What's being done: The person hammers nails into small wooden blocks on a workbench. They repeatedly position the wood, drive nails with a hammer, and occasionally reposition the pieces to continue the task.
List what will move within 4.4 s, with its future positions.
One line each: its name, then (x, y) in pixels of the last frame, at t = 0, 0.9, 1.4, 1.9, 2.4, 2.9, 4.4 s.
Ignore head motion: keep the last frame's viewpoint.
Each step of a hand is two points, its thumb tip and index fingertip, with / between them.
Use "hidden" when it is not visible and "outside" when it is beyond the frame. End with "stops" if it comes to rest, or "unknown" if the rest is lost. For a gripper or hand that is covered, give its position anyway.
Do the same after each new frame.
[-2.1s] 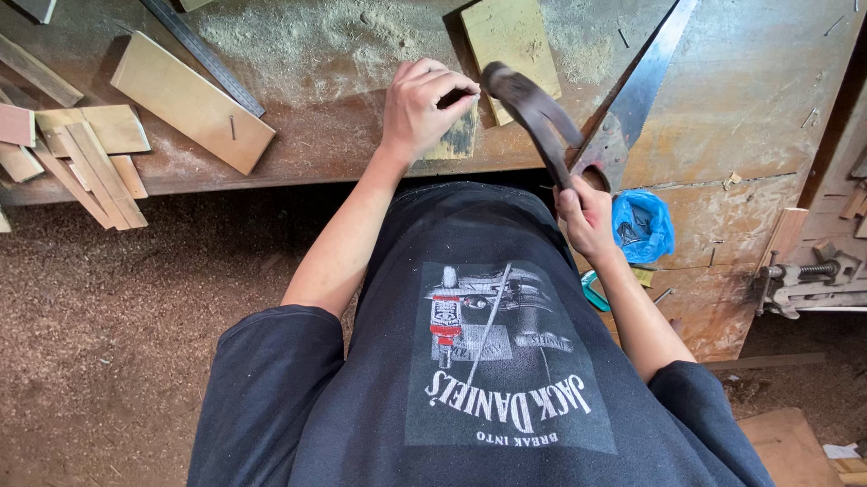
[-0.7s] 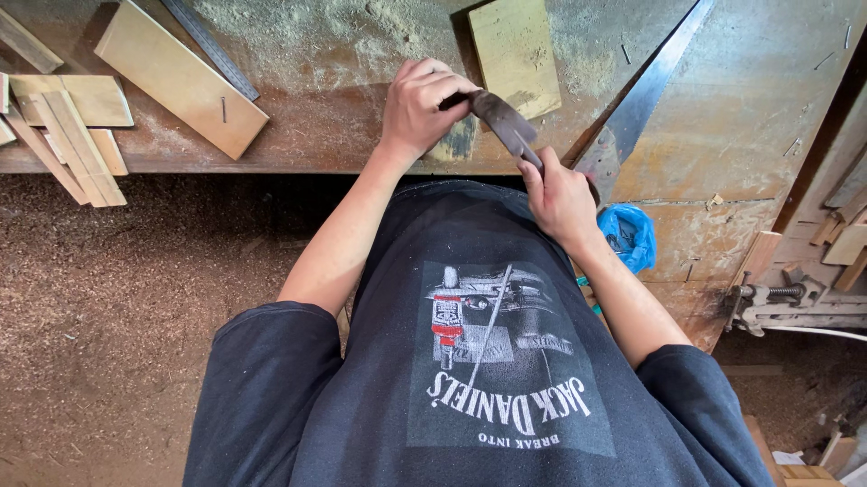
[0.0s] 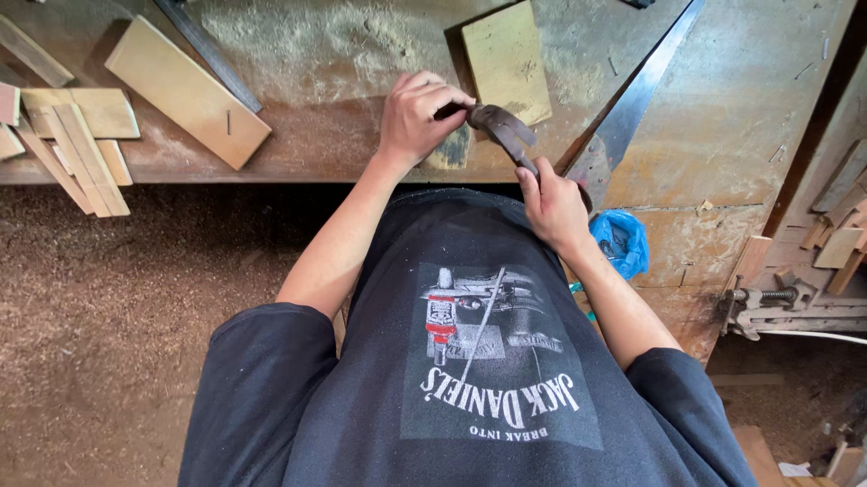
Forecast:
claw hammer: (515, 146) (515, 152) (546, 164) (537, 161) (517, 154) (537, 144) (496, 128)
left hand: (472, 107)/(467, 106) (471, 121)/(470, 116) (472, 123)/(468, 119) (470, 120)/(465, 117) (468, 119)/(466, 114) (472, 146)/(469, 101) (402, 186)/(407, 97)
right hand: (522, 172)/(532, 177) (521, 179)/(526, 186) (540, 186)/(529, 181) (536, 188)/(527, 189) (522, 178)/(523, 190) (531, 167)/(532, 186) (457, 166)/(480, 124)

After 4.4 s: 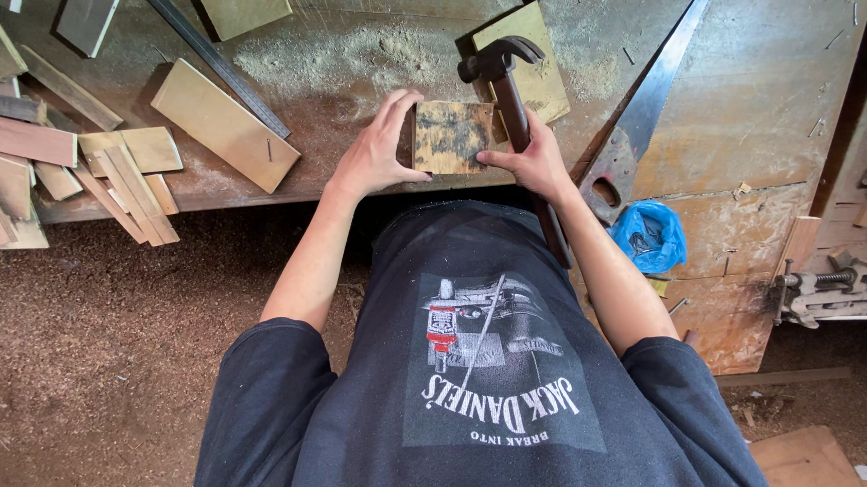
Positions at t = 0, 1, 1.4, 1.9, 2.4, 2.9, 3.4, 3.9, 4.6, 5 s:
claw hammer: (515, 115) (512, 115) (508, 116) (515, 114) (529, 147) (542, 146) (544, 159) (561, 164) (542, 157) (540, 147)
left hand: (427, 186)/(422, 97) (483, 127)/(479, 107) (478, 120)/(474, 114) (476, 111)/(470, 108) (478, 111)/(473, 106) (487, 113)/(478, 110) (486, 114)/(478, 113) (484, 116)/(474, 117) stops
right hand: (480, 159)/(498, 113) (475, 161)/(495, 119) (471, 160)/(494, 123) (487, 147)/(512, 146) (518, 165)/(526, 170) (528, 163)/(528, 158) (524, 175)/(528, 161) (539, 177)/(543, 153) (525, 179)/(530, 166) (529, 176)/(536, 170)

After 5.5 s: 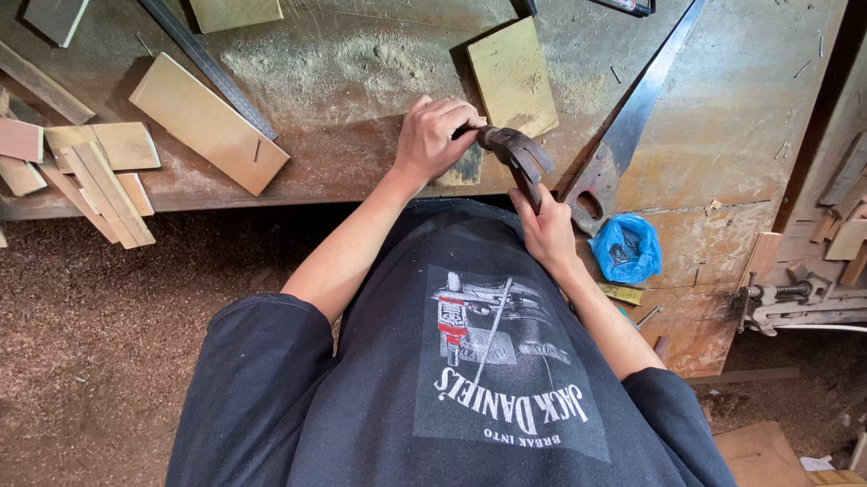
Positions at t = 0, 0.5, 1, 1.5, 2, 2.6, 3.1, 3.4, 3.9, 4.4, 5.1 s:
claw hammer: (522, 165) (521, 165) (522, 161) (555, 181) (537, 161) (525, 133) (504, 135) (499, 139) (502, 142) (503, 146) (512, 147)
left hand: (483, 126)/(476, 128) (482, 127)/(475, 128) (486, 127)/(479, 128) (485, 129)/(476, 128) (484, 133)/(478, 129) (419, 191)/(440, 106) (417, 200)/(424, 98) (409, 191)/(426, 101) (411, 191)/(430, 105) (415, 212)/(425, 97) (416, 194)/(425, 103)
right hand: (515, 195)/(523, 192) (515, 196)/(529, 199) (518, 196)/(531, 199) (531, 198)/(534, 192) (525, 190)/(532, 201) (482, 178)/(516, 134) (464, 186)/(492, 130) (462, 193)/(491, 132) (465, 192)/(493, 129) (463, 197)/(493, 138) (472, 180)/(496, 136)

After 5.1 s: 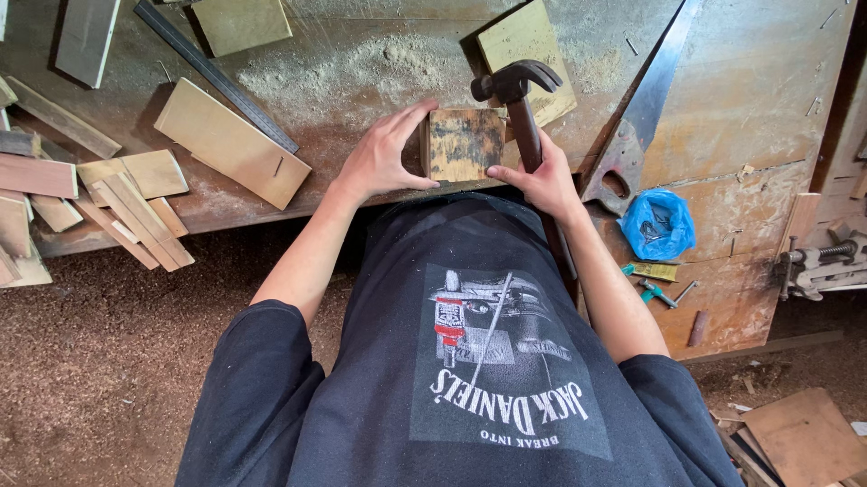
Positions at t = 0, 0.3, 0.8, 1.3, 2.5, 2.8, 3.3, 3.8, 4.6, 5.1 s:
claw hammer: (527, 133) (525, 133) (525, 126) (539, 146) (577, 147) (556, 145) (547, 145) (552, 149) (528, 118) (531, 122)
left hand: (434, 193)/(432, 101) (448, 196)/(428, 89) (497, 124)/(492, 118) (492, 120)/(481, 117) (489, 124)/(484, 118) (490, 124)/(481, 117) (487, 147)/(480, 106) (445, 210)/(420, 94) (442, 199)/(431, 100) (440, 201)/(429, 108)
right hand: (489, 172)/(509, 124) (487, 173)/(507, 123) (486, 172)/(508, 136) (535, 168)/(547, 173) (565, 169)/(565, 166) (545, 172)/(552, 172) (539, 173)/(549, 174) (522, 187)/(544, 175) (498, 176)/(502, 109) (501, 182)/(510, 115)

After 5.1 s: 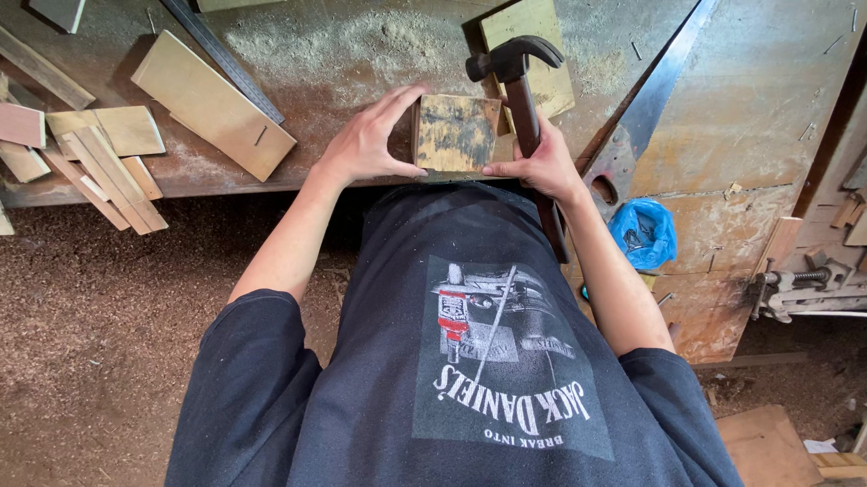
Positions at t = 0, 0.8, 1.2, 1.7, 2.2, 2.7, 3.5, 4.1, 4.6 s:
claw hammer: (524, 115) (518, 117) (517, 107) (516, 102) (515, 105) (522, 102) (513, 98) (516, 96) (510, 83)
small stained wooden box: (455, 133) (455, 129) (453, 117) (453, 112) (452, 114) (447, 109) (420, 98) (426, 104) (443, 110)
left hand: (424, 183)/(424, 86) (419, 177)/(425, 86) (423, 170)/(423, 77) (425, 166)/(419, 69) (420, 170)/(420, 67) (420, 161)/(423, 65) (373, 141)/(390, 109) (410, 162)/(389, 68) (405, 95)/(413, 64)
right hand: (487, 171)/(505, 105) (483, 172)/(500, 108) (481, 157)/(499, 95) (484, 156)/(497, 93) (481, 159)/(496, 96) (480, 158)/(519, 55) (480, 128)/(485, 66) (484, 127)/(492, 79) (478, 101)/(482, 60)

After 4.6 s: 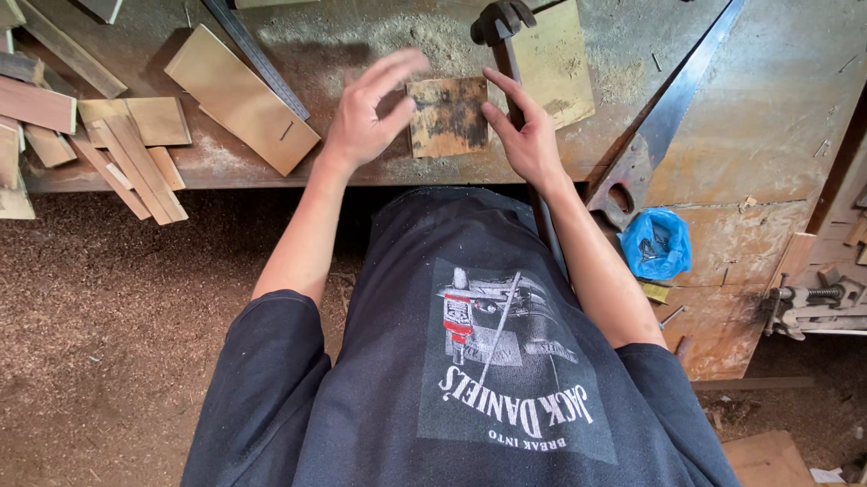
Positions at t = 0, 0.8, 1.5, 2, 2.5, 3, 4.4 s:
claw hammer: (515, 92) (516, 90) (538, 121) (519, 132) (532, 137) (537, 122) (526, 125)
left hand: (412, 102)/(421, 71) (462, 91)/(460, 90) (482, 102)/(476, 95) (483, 101)/(474, 83) (420, 191)/(419, 70) (428, 166)/(428, 70) (446, 165)/(430, 66)
right hand: (483, 108)/(488, 68) (486, 114)/(490, 92) (522, 157)/(537, 109) (517, 170)/(549, 124) (525, 171)/(528, 155) (528, 158)/(527, 147) (520, 155)/(530, 164)

